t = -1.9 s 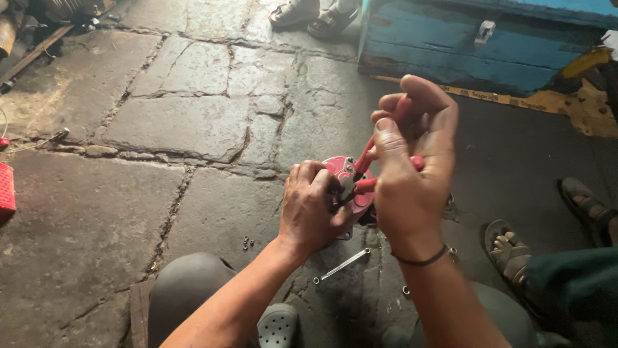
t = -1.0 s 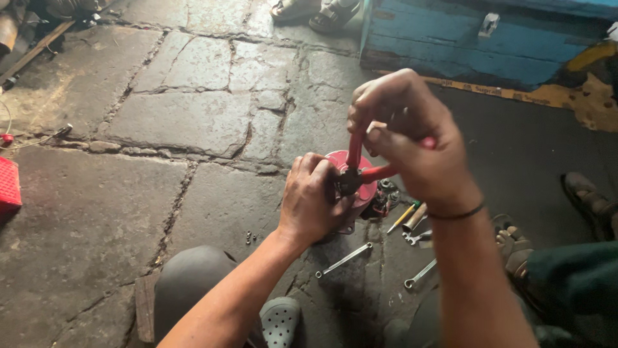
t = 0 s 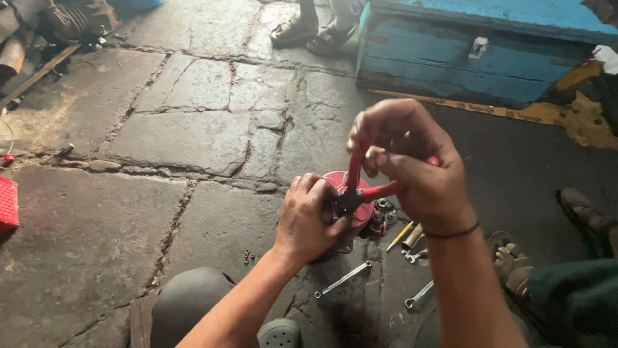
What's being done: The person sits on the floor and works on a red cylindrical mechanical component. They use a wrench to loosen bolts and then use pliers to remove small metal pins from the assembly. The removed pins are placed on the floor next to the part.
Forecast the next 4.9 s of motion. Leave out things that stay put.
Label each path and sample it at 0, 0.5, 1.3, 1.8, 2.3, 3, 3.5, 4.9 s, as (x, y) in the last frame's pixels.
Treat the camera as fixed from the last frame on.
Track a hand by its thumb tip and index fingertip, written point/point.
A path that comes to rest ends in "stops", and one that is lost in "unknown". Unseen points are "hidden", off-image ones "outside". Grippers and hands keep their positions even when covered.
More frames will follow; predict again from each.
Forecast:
red-handled pliers: (368, 180) (360, 180) (367, 174) (374, 177) (439, 183) (424, 205) (403, 184) (351, 181)
red cylindrical starter motor: (348, 208) (344, 207) (344, 206) (344, 209) (345, 209) (340, 213) (343, 215) (341, 219)
right hand: (372, 151)/(370, 121) (364, 152)/(366, 121) (373, 153)/(399, 100) (410, 162)/(397, 118) (467, 160)/(465, 118) (434, 176)/(432, 140) (426, 165)/(445, 111) (363, 170)/(371, 136)

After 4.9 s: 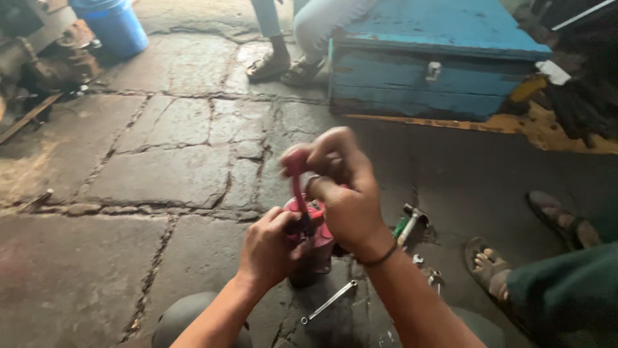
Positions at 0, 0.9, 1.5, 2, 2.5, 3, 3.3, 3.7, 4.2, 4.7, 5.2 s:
red-handled pliers: (305, 199) (372, 173) (354, 174) (323, 190) (307, 199) (318, 197) (328, 177) (319, 193) (322, 179) (323, 191) (312, 171)
red cylindrical starter motor: (312, 238) (308, 227) (312, 227) (312, 227) (314, 231) (310, 242) (304, 239) (315, 243) (309, 246) (312, 243) (308, 251)
left hand: (309, 239)/(300, 217) (305, 224)/(297, 219) (317, 225)/(301, 216) (332, 242)/(296, 188) (334, 238)/(305, 192) (346, 212)/(340, 194) (319, 172)/(348, 173) (349, 218)/(340, 207) (324, 178)/(345, 173) (354, 218)/(343, 206) (343, 198)/(318, 165)
right hand: (317, 189)/(316, 159) (403, 143)/(404, 110) (382, 151)/(382, 112) (339, 170)/(342, 134) (331, 180)/(336, 161) (335, 142)/(326, 148) (291, 169)/(344, 122) (328, 194)/(290, 147) (281, 175)/(345, 123) (333, 179)/(314, 134) (284, 162)/(348, 126)

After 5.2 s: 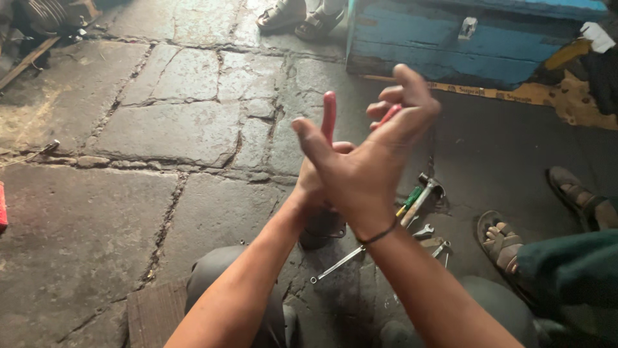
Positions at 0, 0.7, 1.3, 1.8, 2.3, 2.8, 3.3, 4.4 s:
red-handled pliers: (340, 133) (357, 150) (347, 163) (362, 136) (360, 157) (357, 156) (411, 163) (396, 202)
red cylindrical starter motor: (325, 217) (332, 214) (332, 215) (333, 211) (331, 208) (330, 207) (333, 199) (333, 199)
left hand: (367, 164)/(341, 127) (374, 193)/(370, 168) (372, 168)/(370, 167) (373, 178)/(370, 166) (368, 191)/(366, 160) (360, 185)/(362, 165) (307, 168)/(308, 164) (311, 172)/(319, 156)
right hand: (314, 120)/(395, 80) (351, 149)/(338, 75) (354, 129)/(370, 87) (339, 141)/(366, 78) (362, 139)/(363, 79) (368, 141)/(349, 98) (469, 133)/(463, 100) (515, 176)/(448, 175)

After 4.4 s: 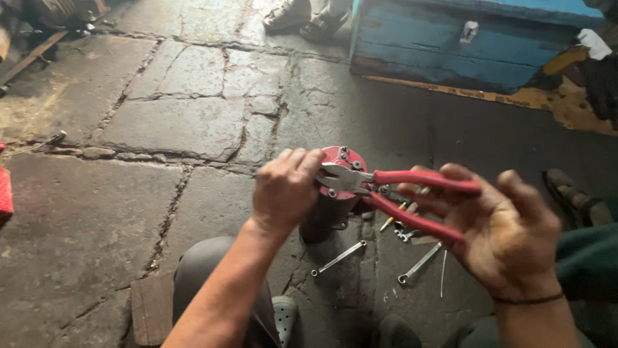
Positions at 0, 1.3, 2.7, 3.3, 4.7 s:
red-handled pliers: (396, 195) (384, 211) (385, 208) (389, 204) (378, 230)
left hand: (312, 167)/(321, 151) (353, 205)/(316, 145) (359, 208)/(317, 148) stops
right hand: (511, 170)/(446, 170) (408, 235)/(390, 193) (382, 212)/(397, 194) (387, 212)/(396, 190) (377, 253)/(389, 212)

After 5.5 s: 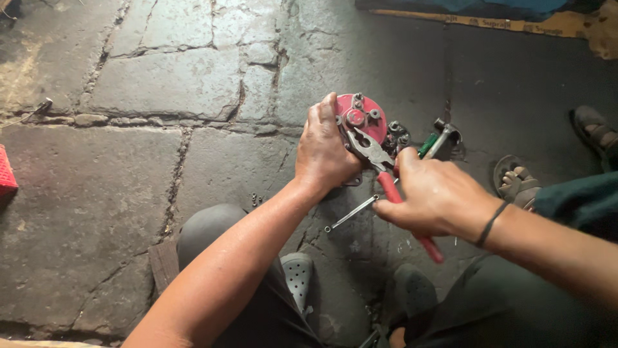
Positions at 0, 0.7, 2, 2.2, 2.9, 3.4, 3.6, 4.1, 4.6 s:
red-handled pliers: (391, 182) (396, 176) (396, 178) (406, 161) (451, 137) (427, 140) (414, 147) (380, 65) (403, 70)
red cylindrical starter motor: (357, 133) (358, 135) (357, 135) (357, 135) (349, 132) (351, 136) (353, 150) (353, 150) (344, 139)
left hand: (373, 150)/(329, 91) (376, 159)/(329, 94) (379, 160)/(328, 96) (376, 162)/(329, 96) (352, 136)/(337, 126) (357, 135)/(342, 130) (366, 139)/(364, 98) (366, 127)/(372, 119) (376, 163)/(316, 89)
right hand: (387, 204)/(411, 173) (399, 193)/(416, 162) (394, 190)/(417, 165) (405, 173)/(418, 156) (433, 147)/(430, 134) (427, 144)/(402, 132) (462, 135)/(389, 131) (393, 43)/(386, 7) (416, 14)/outside

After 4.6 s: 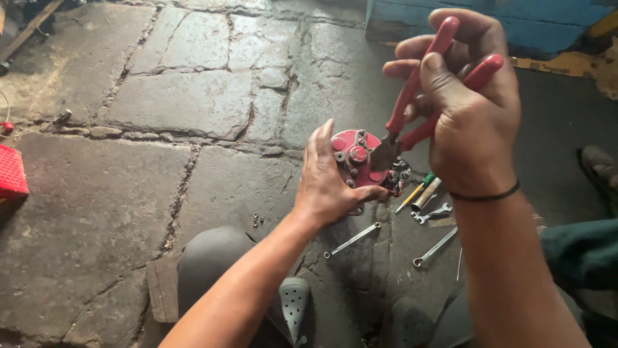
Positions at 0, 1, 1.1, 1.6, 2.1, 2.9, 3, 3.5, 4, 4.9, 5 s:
red-handled pliers: (417, 111) (474, 120) (431, 140) (447, 222) (490, 119) (408, 127) (405, 128) (399, 130) (393, 128) (400, 127) (404, 125)
red cylindrical starter motor: (354, 170) (359, 168) (361, 167) (365, 187) (368, 184) (369, 188) stops
left hand: (386, 195)/(329, 118) (388, 185)/(329, 125) (388, 182)/(330, 128) (372, 208)/(354, 138) (386, 198)/(356, 133) (385, 188)/(358, 135) (386, 189)/(359, 137) (389, 189)/(362, 137) stops
right hand: (433, 59)/(441, 21) (452, 102)/(447, 84) (413, 135)/(412, 126) (402, 194)/(402, 196) (518, 64)/(513, 44) (461, 70)/(456, 27) (454, 75)/(453, 28) (437, 81)/(454, 44) (435, 63)/(407, 33) (429, 104)/(427, 37) (432, 97)/(439, 32)

